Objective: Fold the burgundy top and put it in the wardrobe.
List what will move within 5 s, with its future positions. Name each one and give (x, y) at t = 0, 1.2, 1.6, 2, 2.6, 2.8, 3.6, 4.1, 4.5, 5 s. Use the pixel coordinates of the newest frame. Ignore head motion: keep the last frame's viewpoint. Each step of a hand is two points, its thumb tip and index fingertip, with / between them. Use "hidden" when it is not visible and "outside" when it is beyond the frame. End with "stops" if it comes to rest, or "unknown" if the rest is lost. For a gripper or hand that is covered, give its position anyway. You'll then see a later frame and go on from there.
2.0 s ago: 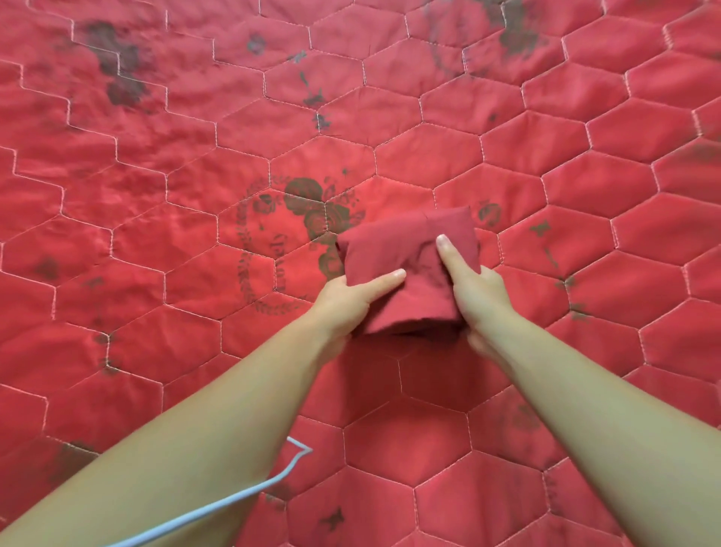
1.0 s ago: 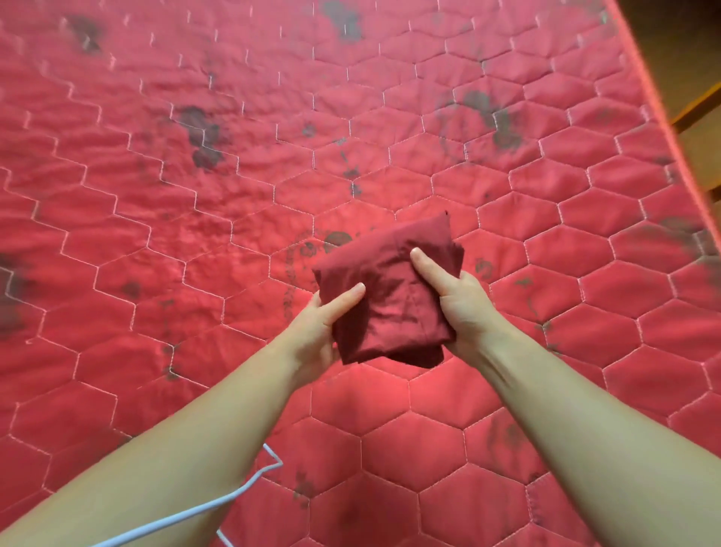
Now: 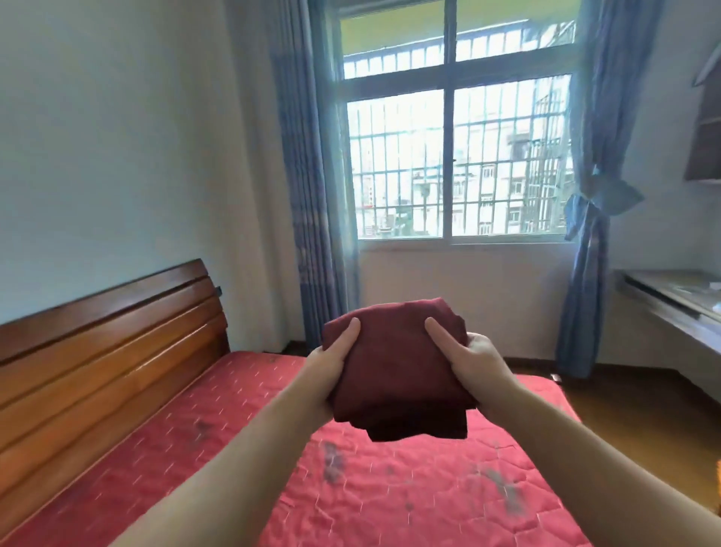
folded burgundy top: (399, 368) outside hidden hidden hidden hidden hidden hidden hidden hidden
right hand: (424, 321)/(422, 347) outside unknown

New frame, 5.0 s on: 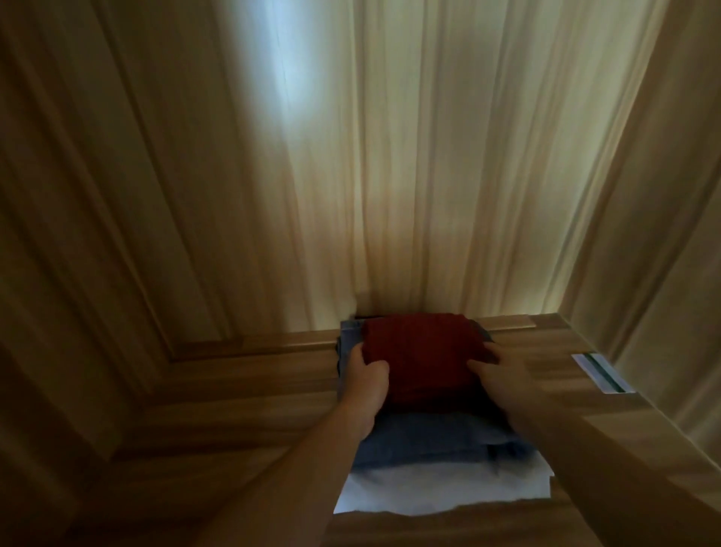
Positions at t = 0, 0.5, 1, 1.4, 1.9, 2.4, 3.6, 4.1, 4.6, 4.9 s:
left hand: (384, 370)/(389, 343) (389, 380)/(381, 340) (443, 524)/(444, 413) unknown
right hand: (471, 360)/(468, 345) (491, 379)/(487, 351) outside/(608, 456) unknown

